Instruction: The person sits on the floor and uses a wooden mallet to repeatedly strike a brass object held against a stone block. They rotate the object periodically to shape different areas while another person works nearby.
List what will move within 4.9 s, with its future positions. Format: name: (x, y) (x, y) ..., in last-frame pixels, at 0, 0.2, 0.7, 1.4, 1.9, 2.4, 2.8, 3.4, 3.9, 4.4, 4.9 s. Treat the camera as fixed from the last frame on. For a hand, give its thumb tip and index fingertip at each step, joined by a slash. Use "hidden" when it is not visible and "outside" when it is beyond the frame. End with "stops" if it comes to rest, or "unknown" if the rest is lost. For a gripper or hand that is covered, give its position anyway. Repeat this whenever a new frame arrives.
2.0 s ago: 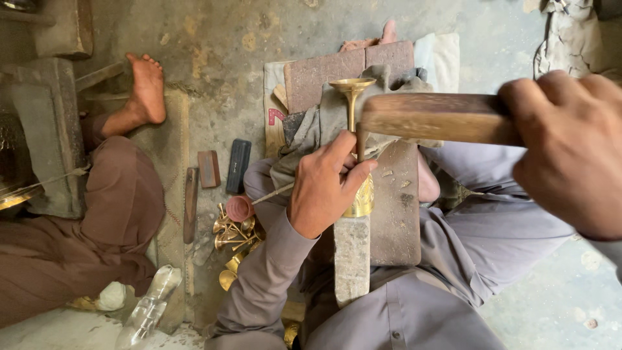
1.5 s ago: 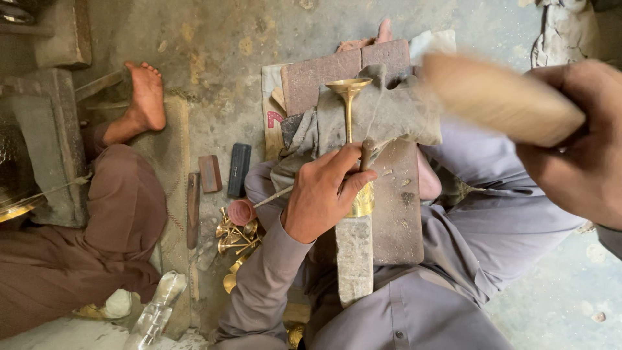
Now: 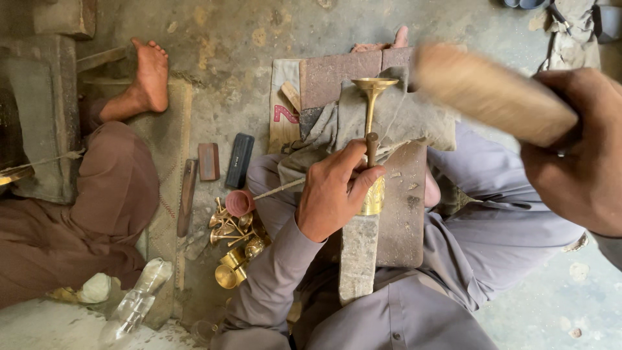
wooden mallet stick: (505, 95) (453, 120) (455, 126) (439, 106) (459, 121) (479, 127) (511, 118) (468, 96) (518, 55) (468, 97) (451, 116)
small metal chisel: (371, 154) (370, 158) (366, 161) (361, 159) (362, 164) (367, 166) (348, 142) (372, 148) (374, 147) (364, 153) (365, 159)
left hand: (382, 169)/(370, 149) (381, 170)/(367, 154) (380, 170)/(361, 168) (378, 171)/(359, 169) (381, 173)/(363, 171) (384, 178)/(369, 173) (365, 153)/(352, 149) (384, 168)/(368, 144) (383, 166)/(369, 142) (378, 169)/(362, 156) (380, 172)/(359, 156)
right hand: (529, 131)/(540, 88) (514, 130)/(508, 90) (532, 132)/(510, 97) (512, 129)/(499, 89) (493, 132)/(493, 93) (514, 140)/(510, 106) (564, 153)/(566, 122) (528, 103)/(502, 67) (514, 106)/(535, 63) (525, 109)/(509, 67) (515, 112)/(498, 85)

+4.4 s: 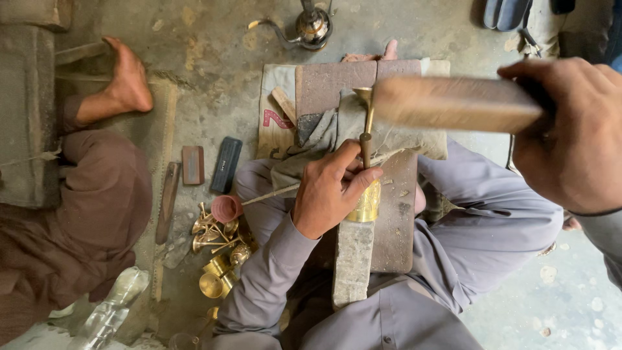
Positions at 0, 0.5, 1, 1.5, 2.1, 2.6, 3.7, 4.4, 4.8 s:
wooden mallet stick: (471, 105) (450, 122) (484, 57) (487, 62) (491, 51) (451, 106) (455, 102) (462, 125) (500, 119)
right hand: (521, 118)/(512, 79) (508, 120)/(495, 95) (499, 106)/(514, 63) (503, 103)/(509, 67) (490, 103)/(493, 60) (497, 100)/(485, 73) (498, 97)/(483, 79) (513, 114)/(497, 90) (549, 138)/(540, 109)

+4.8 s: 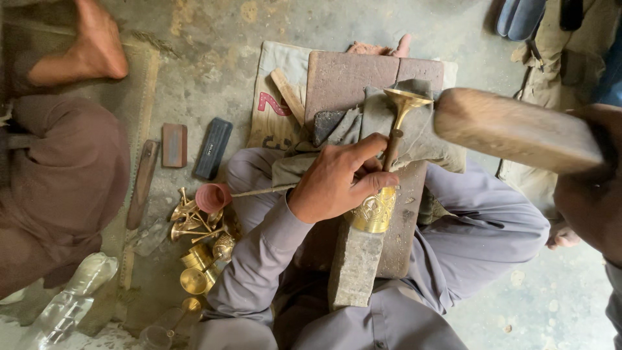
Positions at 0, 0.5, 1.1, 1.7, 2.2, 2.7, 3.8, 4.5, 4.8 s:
wooden mallet stick: (525, 132) (481, 120) (455, 254) hidden hidden hidden hidden hidden hidden
small metal chisel: (391, 153) (392, 153) (279, 204) (353, 263) (353, 259) (363, 275) (279, 197) (191, 196) (195, 196)
long-stemmed brass goblet: (388, 163) (388, 163) (388, 163) (377, 127) (382, 117) (381, 136) (409, 143) (394, 136) (392, 140)
left hand: (400, 178)/(380, 159) (400, 179)/(379, 159) (291, 205)/(281, 197) (373, 262)/(360, 254) (367, 265)/(358, 255) (375, 280)/(371, 268) (291, 199)/(288, 184) (233, 171)/(225, 165) (226, 190)/(218, 184)
right hand: (571, 157)/(569, 128) (536, 141)/(520, 106) (441, 261)/(457, 255) (339, 141)/(394, 112) (387, 150)/(389, 124) (344, 177)/(393, 135) (363, 200)/(416, 152) (358, 199)/(410, 150) (357, 201)/(410, 154)

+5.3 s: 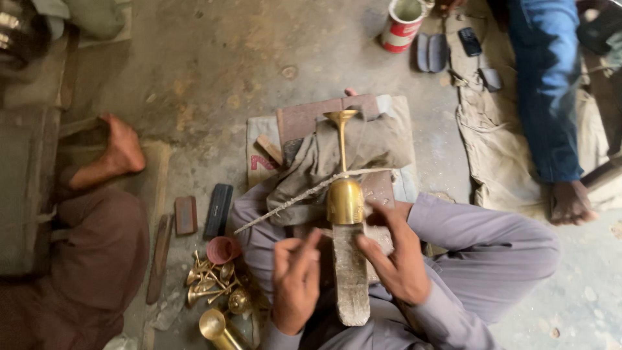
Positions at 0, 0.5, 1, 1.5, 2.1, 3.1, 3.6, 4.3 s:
small metal chisel: (291, 236) (401, 205) (388, 195) (385, 197) (383, 193) (386, 202) (386, 209) (377, 170)
left hand: (316, 255)/(315, 231) (338, 231)/(321, 211) (339, 224)/(327, 191) (329, 220)/(328, 195) stops
right hand: (360, 237)/(371, 199) (384, 207)/(381, 198) (368, 197)/(369, 189) (369, 196)/(368, 190) (367, 193)/(367, 190) (370, 204)/(369, 201) (373, 211)/(368, 210) (357, 180)/(361, 179)

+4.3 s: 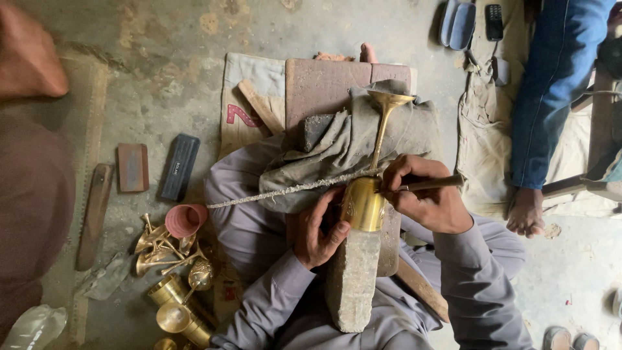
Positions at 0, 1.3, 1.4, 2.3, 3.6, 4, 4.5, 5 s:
wooden mallet stick: (423, 290) (423, 290) (423, 290) (423, 290) (438, 301) (444, 263) (543, 123) (468, 114)
small metal chisel: (422, 186) (418, 225) (414, 227) (391, 235) (343, 188) (348, 178) (356, 174) (361, 174)
long-stemmed brass goblet: (374, 166) (376, 169) (378, 169) (381, 168) (382, 180) stops
left hand: (346, 225)/(340, 186) (352, 224)/(345, 186) (355, 225)/(347, 186) (355, 224)/(347, 187) (364, 197)/(345, 173) (373, 185)/(346, 173) (382, 182)/(359, 177) (387, 186)/(364, 181)
right hand: (392, 191)/(396, 190) (393, 212)/(399, 209) (392, 213)/(400, 212) (373, 223)/(384, 216) (383, 266)/(393, 243) (447, 288)/(465, 267) (550, 177)/(584, 125) (506, 85)/(487, 77)

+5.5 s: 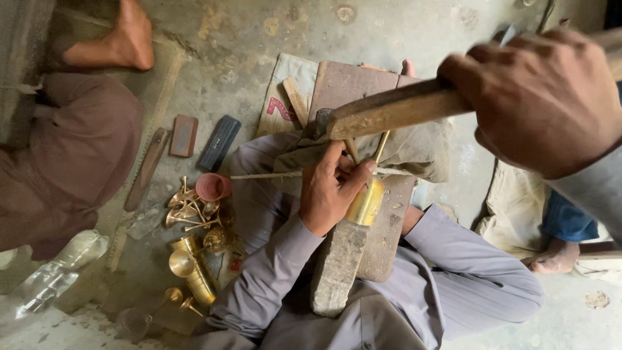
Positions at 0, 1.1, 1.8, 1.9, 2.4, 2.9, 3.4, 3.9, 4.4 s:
wooden mallet stick: (428, 100) (455, 106) (493, 135) (480, 148) (480, 176) (557, 198) (500, 230) (510, 194) (510, 189)
small metal chisel: (353, 154) (367, 162) (378, 170) (381, 171) (365, 149) (349, 128) (407, 169) (405, 179) (403, 175)
left hand: (374, 165)/(358, 156) (382, 176)/(361, 169) (386, 187)/(376, 164) (387, 188)/(377, 164) (389, 199)/(382, 180) (364, 148)/(351, 135) (394, 192)/(419, 158) (383, 185)/(408, 173) (381, 177)/(414, 162)
right hand: (490, 82)/(472, 69) (502, 116)/(490, 81) (524, 156)/(519, 127) (522, 159)/(530, 123) (522, 187)/(518, 156) (528, 235)/(541, 215) (496, 262)/(511, 252) (461, 213)/(483, 192) (466, 213)/(480, 194)

